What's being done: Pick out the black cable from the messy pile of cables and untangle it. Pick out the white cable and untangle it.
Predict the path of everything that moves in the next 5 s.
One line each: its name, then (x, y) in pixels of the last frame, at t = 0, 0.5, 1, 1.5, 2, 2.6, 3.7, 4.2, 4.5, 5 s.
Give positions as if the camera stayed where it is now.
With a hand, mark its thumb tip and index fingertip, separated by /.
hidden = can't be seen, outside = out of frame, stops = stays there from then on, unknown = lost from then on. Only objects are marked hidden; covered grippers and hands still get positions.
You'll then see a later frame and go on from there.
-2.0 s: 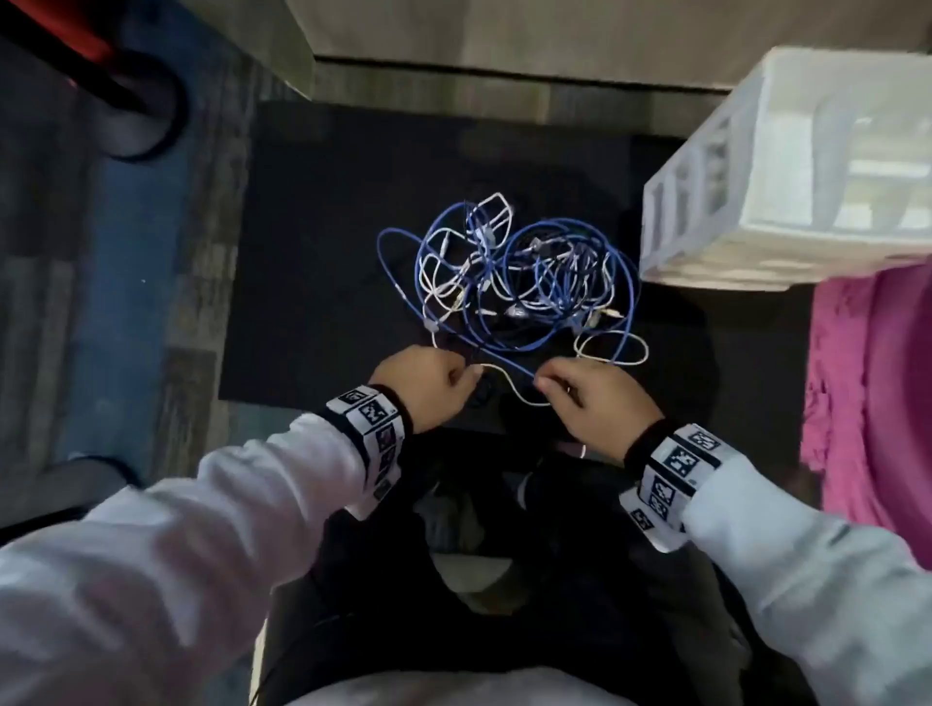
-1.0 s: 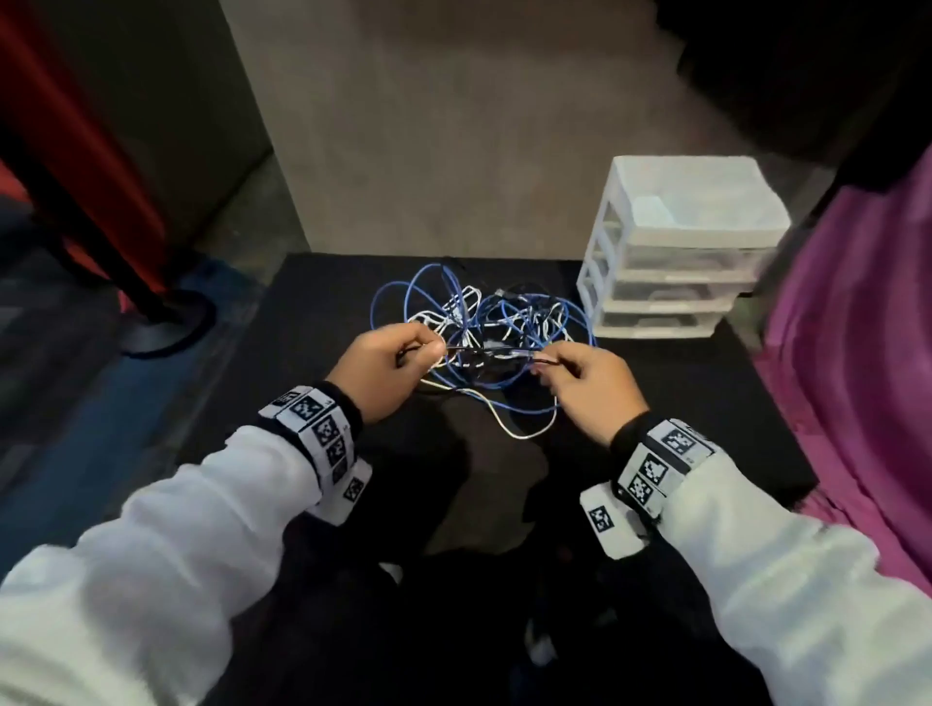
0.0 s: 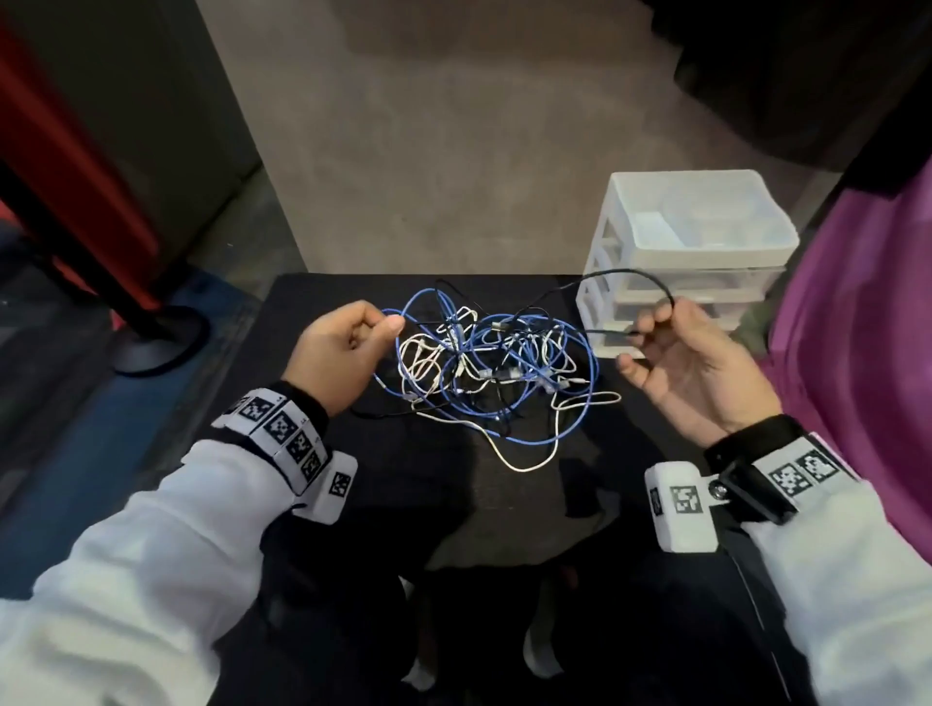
black cable: (517, 328) (463, 356) (228, 215) (313, 396) (322, 392) stops
white cable: (513, 463) (513, 463) (513, 463) (513, 463) (513, 463) (456, 446) (501, 365) (492, 348) (526, 363) (300, 230)
left hand: (396, 319)/(382, 344) (287, 357)/(283, 388) (213, 306)/(211, 270) (280, 384)/(274, 387) (312, 345)/(295, 341) (420, 425)/(431, 404) (375, 386)/(382, 394) (500, 384)/(478, 318) (568, 390)/(569, 390) (310, 199)/(357, 226)
right hand: (677, 300)/(666, 318) (680, 298)/(655, 311) (341, 116)/(336, 137) (380, 370)/(387, 347) (535, 401)/(522, 412) (474, 454)/(481, 453) (616, 324)/(614, 330) (516, 338)/(517, 351) (529, 275)/(521, 287) (521, 410)/(527, 417)

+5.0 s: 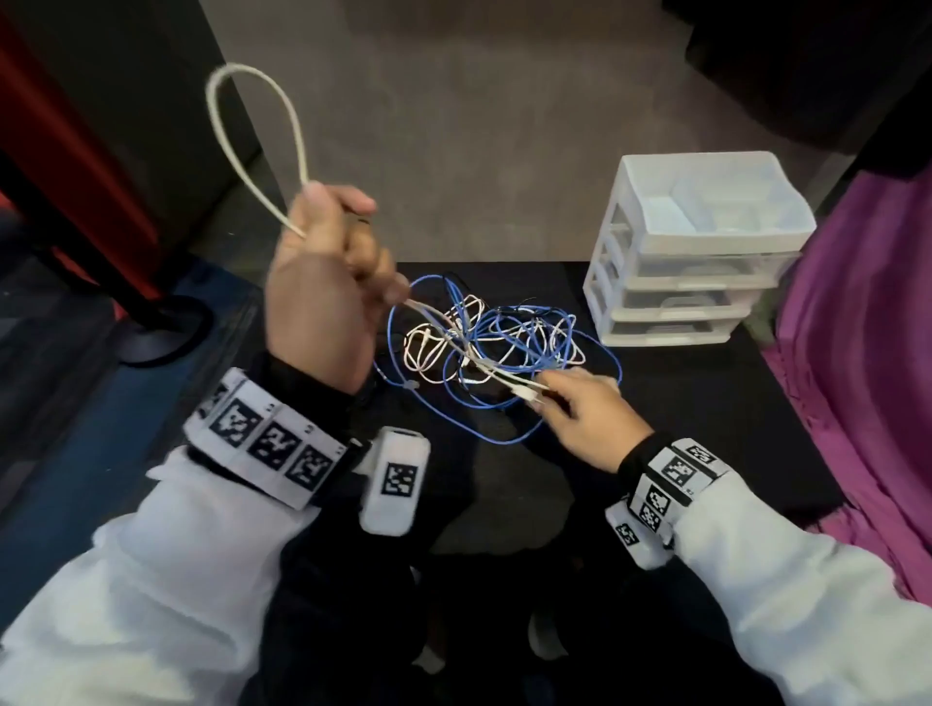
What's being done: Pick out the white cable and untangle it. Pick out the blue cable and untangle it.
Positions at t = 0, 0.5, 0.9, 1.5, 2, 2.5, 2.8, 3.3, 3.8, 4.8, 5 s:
white cable: (306, 218) (496, 392) (302, 295) (271, 220) (377, 288) (351, 286) (342, 292) stops
short blue ethernet cable: hidden hidden (476, 427) (493, 432) (504, 434) (513, 439) (526, 414) (585, 263) (481, 219) (757, 178) (752, 270)
left hand: (316, 185)/(365, 214) (526, 401)/(513, 380) (323, 284)/(339, 302) (264, 173)/(294, 203) (397, 304)/(403, 305) (366, 288)/(369, 288) (390, 331)/(397, 313) (444, 307)/(446, 313) (498, 157)/(534, 158) (588, 381)/(597, 395) (614, 305)/(643, 327)
right hand: (531, 400)/(537, 407) (500, 351)/(498, 350) (480, 384)/(486, 383) (525, 445)/(531, 430) (525, 440)/(533, 431) (543, 459)/(547, 444) (561, 431)/(567, 432) (651, 260)/(640, 265) (565, 295)/(559, 244) (720, 200)/(719, 214) (698, 325)/(686, 316)

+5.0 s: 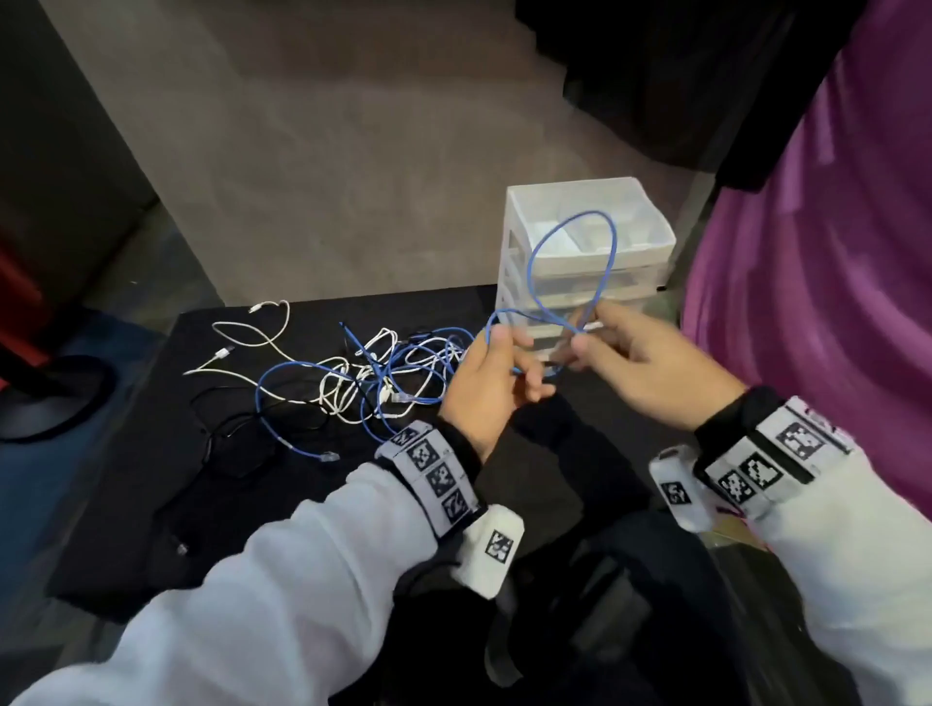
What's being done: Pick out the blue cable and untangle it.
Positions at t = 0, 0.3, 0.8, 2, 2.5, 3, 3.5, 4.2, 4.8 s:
short blue ethernet cable: (561, 298) (580, 339) (600, 399) (608, 408) (605, 435) stops
blue ethernet cable: (430, 364) (430, 364) (430, 364) (430, 364) (455, 381) (421, 233) (412, 183) (414, 246) (423, 241)
left hand: (501, 328)/(530, 346) (542, 343)/(563, 357) (462, 416)/(473, 422) (416, 423)/(429, 427) (438, 409)/(447, 401) (431, 286)/(430, 274) (420, 322)/(423, 326) (377, 286)/(395, 316) (417, 374)/(407, 397)
right hand: (572, 341)/(561, 334) (587, 386)/(590, 385) (630, 408)/(647, 355) (553, 427)/(551, 408) (464, 406)/(473, 398) (462, 167)/(456, 194) (474, 150)/(467, 172) (490, 242)/(490, 268) (468, 216)/(472, 238)

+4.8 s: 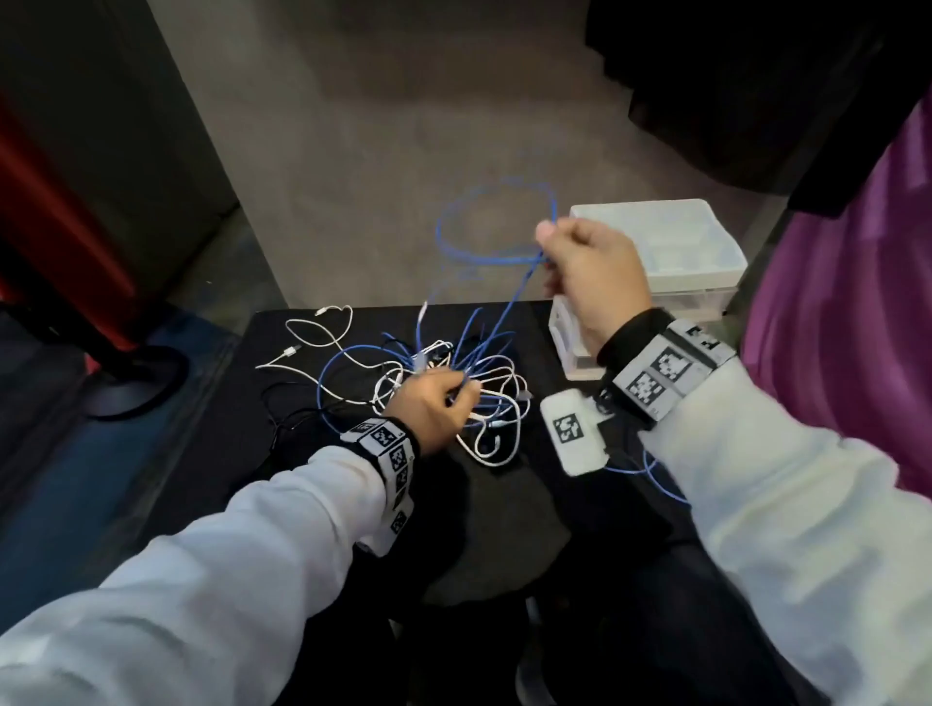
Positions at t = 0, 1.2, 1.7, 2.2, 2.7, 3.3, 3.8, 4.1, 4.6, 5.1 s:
blue ethernet cable: (510, 255) (642, 209) (574, 220) (587, 300) (606, 385) (675, 336) (652, 421) (661, 418) (632, 406) (632, 406)
blue ethernet cable: (371, 357) (371, 357) (371, 357) (371, 357) (371, 357) (371, 357) (371, 357) (371, 357) (435, 366) (402, 360)
left hand: (475, 383)/(462, 405) (394, 397)/(398, 396) (520, 406)/(522, 398) (478, 340)/(480, 344) (523, 350)/(522, 364) (542, 402)/(549, 381) (565, 450)/(565, 395) (532, 437)/(547, 422) (399, 434)/(392, 407) (392, 404)/(392, 405)
right hand: (539, 233)/(543, 255) (749, 91)/(720, 116) (677, 93)/(647, 124) (622, 192)/(615, 224) (564, 311)/(553, 316) (673, 233)/(658, 250) (658, 407)/(659, 385) (662, 394)/(661, 383) (536, 425)/(530, 431) (525, 425)/(525, 437)

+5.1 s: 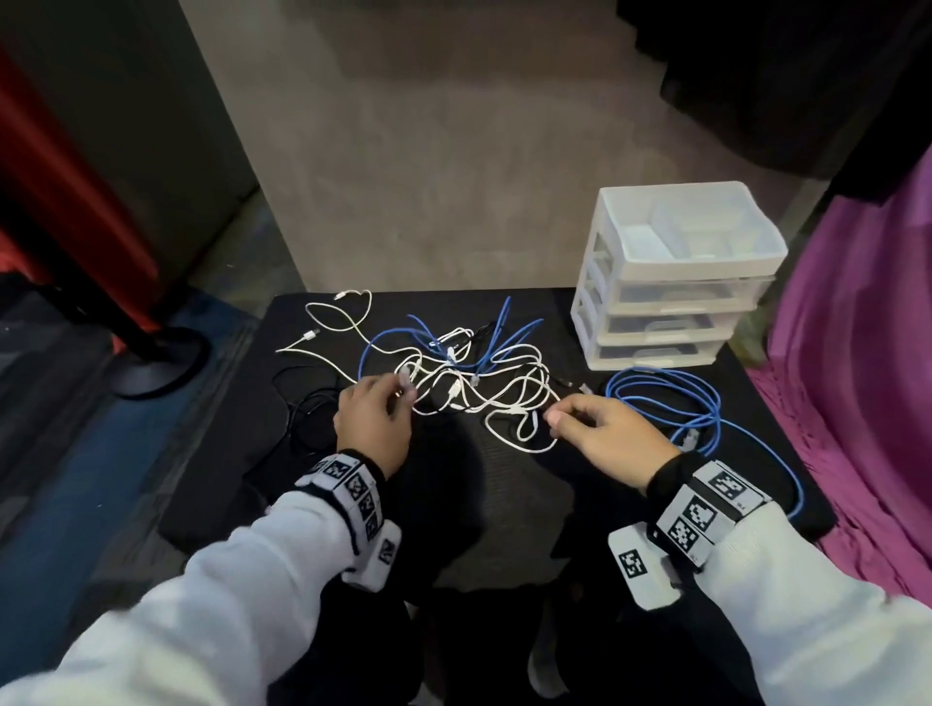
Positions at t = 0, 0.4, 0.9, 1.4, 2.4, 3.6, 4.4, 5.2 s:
blue ethernet cable: (430, 346) (500, 327) (568, 340) (579, 338) (522, 310) (512, 359) (507, 275) (488, 288)
left hand: (412, 390)/(412, 391) (485, 285)/(494, 294) (411, 392)/(417, 388) (498, 332)/(509, 348) (450, 355)/(462, 371) (431, 332)/(449, 358) (509, 305)/(511, 315) (434, 251)/(459, 262)
right hand: (548, 415)/(547, 427) (469, 393)/(458, 412) (585, 347)/(567, 353) (591, 377)/(574, 382) (562, 302)/(547, 311) (596, 308)/(546, 340) (544, 226)/(520, 252) (499, 364)/(502, 338)

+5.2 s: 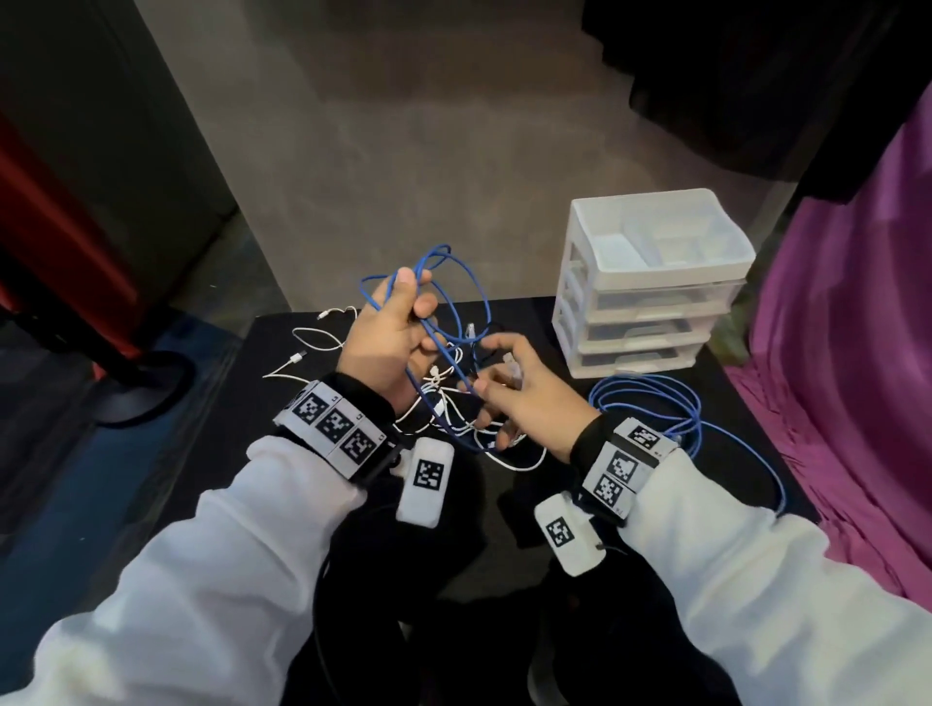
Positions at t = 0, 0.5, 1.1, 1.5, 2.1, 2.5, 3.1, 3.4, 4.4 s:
blue ethernet cable: (434, 320) (432, 353) (380, 329) (334, 269) (336, 214) (363, 227) (418, 236) (497, 233) (436, 233)
left hand: (405, 271)/(431, 280) (401, 309)/(420, 322) (272, 299)/(297, 306) (198, 206)/(230, 221) (186, 94)/(223, 119) (159, 125)/(209, 156) (237, 188)/(272, 219) (324, 240)/(334, 272) (346, 125)/(373, 175)
right hand: (477, 379)/(479, 353) (539, 358)/(530, 364) (555, 358)/(549, 380) (549, 380)/(555, 394) (467, 360)/(473, 348) (521, 271)/(510, 289) (619, 233)/(596, 245) (672, 201)/(645, 208) (531, 264)/(518, 266)

